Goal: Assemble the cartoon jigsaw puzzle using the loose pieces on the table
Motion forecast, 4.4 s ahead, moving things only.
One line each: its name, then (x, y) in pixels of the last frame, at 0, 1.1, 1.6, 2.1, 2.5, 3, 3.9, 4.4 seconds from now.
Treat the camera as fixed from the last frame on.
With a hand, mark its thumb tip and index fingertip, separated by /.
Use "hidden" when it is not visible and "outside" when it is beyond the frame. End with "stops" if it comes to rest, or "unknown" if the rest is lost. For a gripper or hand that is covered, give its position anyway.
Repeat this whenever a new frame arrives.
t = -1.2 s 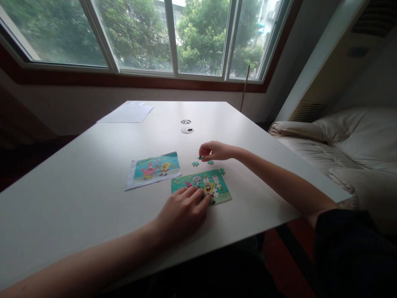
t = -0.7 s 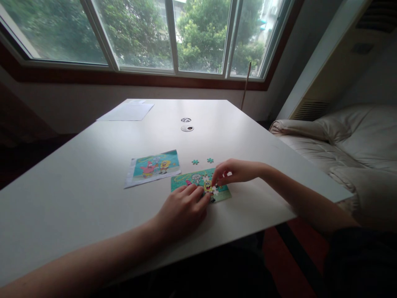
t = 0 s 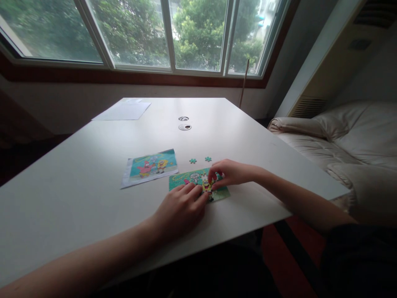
teal jigsaw piece: (220, 168) (220, 168) (220, 168) (221, 167) (221, 164) (222, 166) (215, 178) (216, 181)
left hand: (202, 202)/(209, 196) (201, 202)/(209, 196) (202, 202)/(210, 195) (202, 202)/(210, 195) (201, 202)/(210, 194) (201, 201)/(210, 194) (204, 206)/(213, 202) (204, 207)/(214, 202)
right hand: (215, 189)/(212, 184) (214, 190)/(212, 185) (223, 159)/(224, 158) (223, 168)/(221, 163) (223, 164)/(221, 161) (223, 164)/(223, 162) (217, 178)/(214, 178) (218, 180)/(214, 179)

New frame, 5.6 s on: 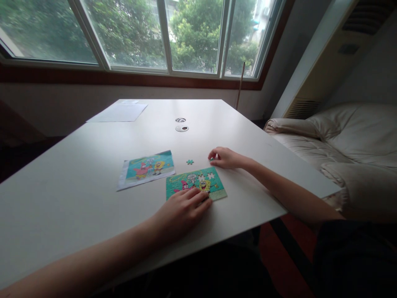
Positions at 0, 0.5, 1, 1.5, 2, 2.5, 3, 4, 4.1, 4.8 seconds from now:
teal jigsaw piece: (210, 161) (213, 163) (209, 165) (199, 177) (198, 175) (200, 175) (211, 175) (207, 178) (207, 178) (210, 177)
left hand: (203, 208)/(211, 203) (203, 208)/(211, 203) (202, 205)/(210, 203) (197, 184)/(196, 189) (196, 181)/(195, 187) (198, 182)/(197, 187) (196, 189)/(205, 182) (196, 192)/(202, 186) (197, 192)/(203, 185) (197, 193)/(207, 181)
right hand: (212, 164)/(209, 160) (214, 165)/(214, 162) (212, 164)/(211, 163) (203, 177)/(202, 174) (205, 177)/(201, 173) (207, 176)/(205, 175) (216, 173)/(215, 173) (213, 179)/(213, 179) (212, 179)/(212, 180) (215, 178)/(214, 178)

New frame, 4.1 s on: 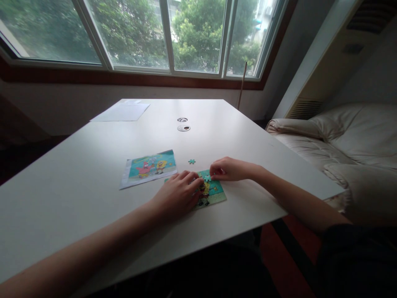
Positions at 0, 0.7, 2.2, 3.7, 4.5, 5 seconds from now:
teal jigsaw piece: (192, 161) (192, 161) (192, 161) (198, 180) (199, 180) hidden
left hand: (198, 191)/(204, 185) (199, 192)/(208, 180) (183, 191)/(191, 183) (189, 193)/(194, 187) (191, 193)/(199, 181) (176, 199)/(184, 182)
right hand: (214, 179)/(214, 179) (217, 177)/(216, 178) (196, 164)/(197, 160) (202, 180)/(200, 179) (203, 179)/(201, 177) (219, 184)/(214, 171)

